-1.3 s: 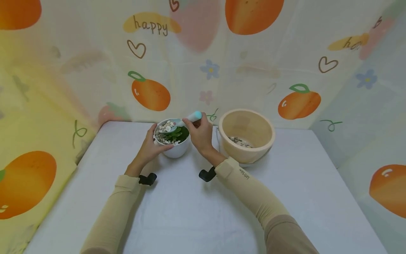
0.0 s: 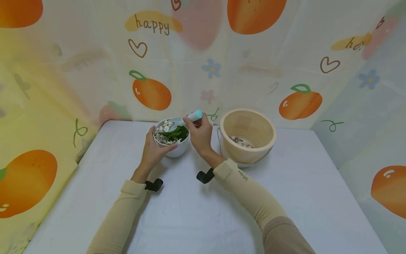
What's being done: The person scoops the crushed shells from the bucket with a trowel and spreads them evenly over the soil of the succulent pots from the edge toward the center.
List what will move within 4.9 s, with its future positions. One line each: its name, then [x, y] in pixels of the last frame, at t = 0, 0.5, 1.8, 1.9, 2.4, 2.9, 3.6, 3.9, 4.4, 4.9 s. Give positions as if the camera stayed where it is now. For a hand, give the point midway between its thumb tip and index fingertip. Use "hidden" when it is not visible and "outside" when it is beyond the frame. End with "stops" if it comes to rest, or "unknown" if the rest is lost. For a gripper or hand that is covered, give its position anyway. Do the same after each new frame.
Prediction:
light blue garden trowel: [183, 121] [184, 121] [183, 119] [182, 119] [181, 121] [181, 121] [181, 120] [178, 121] [175, 118] [179, 112]
right hand: [184, 117] [184, 117] [182, 114] [181, 114] [181, 116] [180, 116] [179, 118] [176, 119] [172, 115] [177, 109]

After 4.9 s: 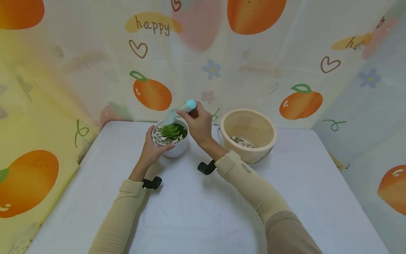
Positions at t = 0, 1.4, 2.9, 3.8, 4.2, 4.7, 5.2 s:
light blue garden trowel: [179, 112] [192, 117] [199, 111] [222, 107] [232, 104] [248, 103] [256, 109]
right hand: [177, 109] [195, 108] [204, 101] [227, 97] [240, 93] [255, 92] [259, 96]

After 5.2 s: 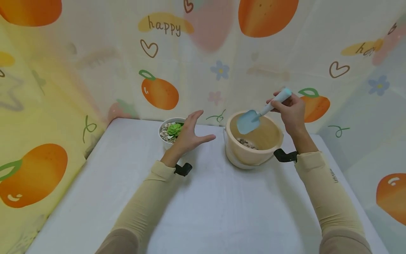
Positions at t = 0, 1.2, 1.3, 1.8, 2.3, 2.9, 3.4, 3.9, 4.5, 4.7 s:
light blue garden trowel: [263, 111] [259, 127] [259, 128] [253, 131] [243, 129] [246, 132] [247, 131] [249, 133] [252, 131] [254, 129]
left hand: [205, 123] [229, 132] stops
right hand: [267, 98] [254, 122] [252, 123] [246, 123] [237, 124] [239, 126] [242, 124] [243, 128] [253, 120] [257, 118]

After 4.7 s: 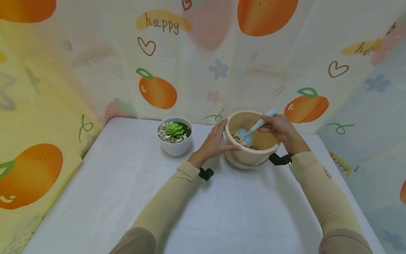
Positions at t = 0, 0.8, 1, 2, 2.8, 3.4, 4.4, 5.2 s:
light blue garden trowel: [253, 129] [261, 123] [265, 122] [267, 123] [270, 122] [268, 121] [261, 119] [254, 116]
left hand: [229, 133] [229, 133] [229, 133] [228, 133] [228, 133] [228, 133] [222, 132] [208, 128]
right hand: [256, 117] [270, 112] [276, 112] [278, 114] [282, 112] [280, 112] [275, 110] [267, 106]

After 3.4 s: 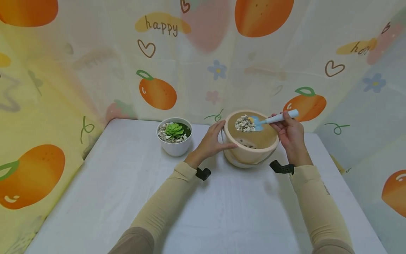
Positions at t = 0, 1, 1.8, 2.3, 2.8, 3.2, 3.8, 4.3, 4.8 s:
light blue garden trowel: [266, 121] [260, 118] [252, 115] [243, 114] [232, 113] [221, 115] [207, 115] [198, 115] [194, 118]
left hand: [227, 132] [221, 132] [207, 128] [198, 124] [188, 122] [178, 122] [169, 123] unknown
right hand: [278, 111] [273, 109] [265, 106] [256, 105] [246, 105] [234, 105] [220, 106] [210, 105] [204, 109]

